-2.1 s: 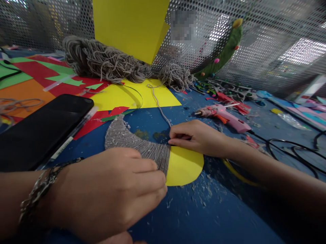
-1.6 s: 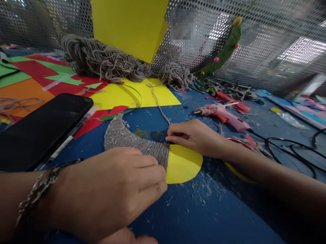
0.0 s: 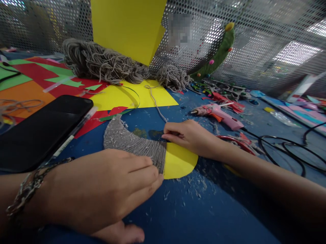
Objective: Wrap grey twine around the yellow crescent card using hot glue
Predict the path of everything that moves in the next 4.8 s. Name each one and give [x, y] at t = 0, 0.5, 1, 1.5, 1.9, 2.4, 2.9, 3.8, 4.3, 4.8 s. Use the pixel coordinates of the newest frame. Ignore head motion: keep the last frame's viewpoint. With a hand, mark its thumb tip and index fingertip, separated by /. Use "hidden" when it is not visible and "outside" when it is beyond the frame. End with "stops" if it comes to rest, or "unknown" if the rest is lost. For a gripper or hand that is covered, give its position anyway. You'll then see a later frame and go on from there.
yellow crescent card partly wrapped in twine: [157, 155] [158, 155] [157, 156] [155, 158] [155, 159] [167, 129] [159, 160] [157, 151] [159, 153] [160, 152]
grey twine strand: [163, 117] [164, 117] [163, 114] [166, 115] [166, 115] [166, 115] [166, 115] [165, 120] [164, 111] [165, 115]
left hand: [148, 232]/[157, 189] [149, 230]/[159, 191] [138, 220]/[162, 186] [133, 163]/[141, 136] [136, 159]/[138, 141] [131, 115]/[138, 125] [127, 170]/[136, 167] [146, 158]/[156, 150] [170, 145]/[169, 151] [167, 138]/[156, 151]
right hand: [161, 136]/[169, 140] [161, 136]/[169, 140] [161, 136]/[167, 140] [175, 120]/[169, 121] [188, 158]/[179, 138] [228, 136]/[232, 153] [199, 210]/[183, 198] [175, 149]/[171, 154] [169, 132]/[164, 136] unknown

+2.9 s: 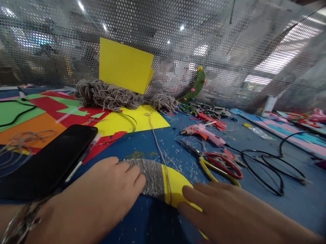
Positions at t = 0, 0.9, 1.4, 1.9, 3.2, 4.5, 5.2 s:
yellow crescent card partly wrapped in twine: [155, 179] [153, 171] [155, 172] [155, 171] [153, 167] [151, 165] [151, 165]
grey twine strand: [159, 150] [158, 144] [156, 138] [156, 143] [152, 151] [150, 150] [150, 149]
pink hot glue gun: [204, 133] [204, 133] [204, 133] [204, 133] [180, 149] [179, 145] [179, 141]
left hand: [128, 191]/[135, 188] [144, 178]/[152, 170] [162, 165]/[163, 170] [160, 159]/[152, 170] [154, 171]/[151, 185] [153, 176]/[151, 192] [153, 176]/[152, 190]
right hand: [190, 223]/[178, 214] [169, 168]/[166, 172] [162, 153]/[158, 157] unknown

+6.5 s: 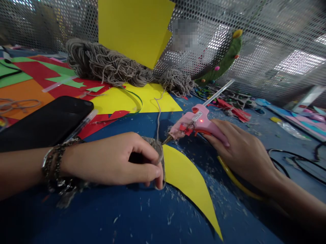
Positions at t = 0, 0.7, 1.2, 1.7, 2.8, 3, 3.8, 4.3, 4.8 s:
yellow crescent card partly wrapped in twine: [157, 156] [156, 159] [155, 165] [154, 159] [154, 154] [155, 155] [154, 154] [155, 155] [157, 157]
grey twine strand: [158, 136] [158, 136] [158, 132] [160, 125] [164, 134] [163, 134] [159, 127] [157, 124] [157, 123]
pink hot glue gun: [196, 124] [216, 111] [228, 120] [232, 122] stops
left hand: [159, 171]/[156, 191] [162, 165]/[162, 184] [163, 152]/[164, 159] [156, 133]/[161, 137] [151, 223]/[163, 188] [151, 218]/[163, 187] [156, 210]/[162, 186] [149, 225]/[167, 188] [162, 219]/[167, 170]
right hand: [205, 135]/[204, 124] [217, 123]/[221, 121] [240, 113]/[239, 119] [173, 148]/[168, 153] [173, 140]/[177, 144] [168, 140]/[172, 143] [159, 137]/[165, 139] [159, 134]/[167, 136] [158, 135]/[166, 136]

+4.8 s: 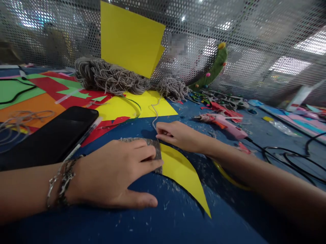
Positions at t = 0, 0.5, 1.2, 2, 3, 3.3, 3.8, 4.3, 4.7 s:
yellow crescent card partly wrapped in twine: [154, 155] [153, 154] [152, 158] [150, 156] [153, 160] stops
grey twine strand: [154, 126] [154, 126] [155, 121] [156, 133] [156, 133] [156, 133] [156, 133] [156, 133] [153, 134]
pink hot glue gun: [222, 123] [222, 123] [222, 123] [222, 123] [222, 123] [222, 123] [219, 120] [226, 107] [197, 124]
left hand: [158, 202]/[163, 166] [155, 220]/[162, 172] [149, 155]/[147, 148] [136, 155]/[146, 134] [139, 174]/[158, 179] [147, 180]/[158, 160] [147, 182]/[152, 175] [150, 179]/[152, 177] [156, 174]/[154, 176]
right hand: [156, 137]/[163, 137] [156, 137]/[163, 138] [158, 132]/[155, 132] [177, 190]/[170, 150] [181, 157]/[185, 165] [175, 180]/[180, 170] [219, 123]/[230, 130] [231, 113]/[234, 119] [198, 135]/[202, 129]

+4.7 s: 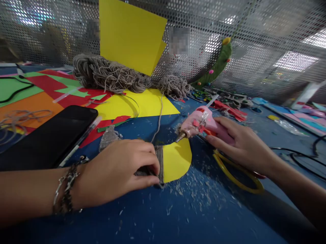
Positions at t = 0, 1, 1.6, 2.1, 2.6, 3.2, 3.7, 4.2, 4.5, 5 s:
pink hot glue gun: [201, 124] [191, 141] [187, 144] [185, 145] [186, 143] [187, 140] [188, 136] [189, 132] [189, 131] [191, 128]
left hand: [158, 176]/[156, 178] [153, 177]/[148, 179] [151, 180]/[154, 182] [149, 178]/[151, 182] [151, 176]/[156, 179] [149, 175]/[152, 181] [149, 175]/[149, 180] [147, 175]/[146, 184] [149, 176]/[151, 182] unknown
right hand: [203, 135]/[206, 129] [196, 152]/[198, 138] [199, 159]/[191, 133] [198, 156]/[189, 136] [199, 151]/[192, 137] [197, 148]/[197, 142] [198, 144]/[194, 137] [200, 141]/[195, 133] [200, 139]/[195, 133] [200, 138]/[195, 129]

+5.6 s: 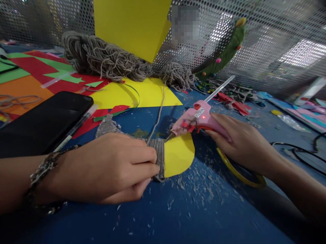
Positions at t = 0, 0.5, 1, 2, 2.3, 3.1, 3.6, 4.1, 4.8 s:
yellow crescent card partly wrapped in twine: [157, 157] [158, 157] [158, 157] [153, 158] [147, 168] [147, 166] stops
grey twine strand: [154, 129] [154, 130] [154, 130] [154, 130] [154, 130] [158, 121] [179, 126] [182, 123] [181, 123]
pink hot glue gun: [197, 120] [196, 124] [196, 124] [232, 113] stops
left hand: [151, 171]/[152, 176] [153, 170]/[153, 175] [151, 170]/[150, 177] [143, 177]/[143, 142] [125, 180]/[141, 144] [121, 213]/[131, 188] [117, 237]/[148, 202] [124, 230]/[147, 204] [121, 221]/[145, 198]
right hand: [206, 130]/[200, 121] [208, 133]/[202, 124] [207, 133]/[203, 126] [234, 113]/[241, 118] [197, 136]/[183, 137] [158, 150]/[161, 156] [164, 160]/[166, 164] [170, 153]/[178, 159] [163, 151]/[175, 153]

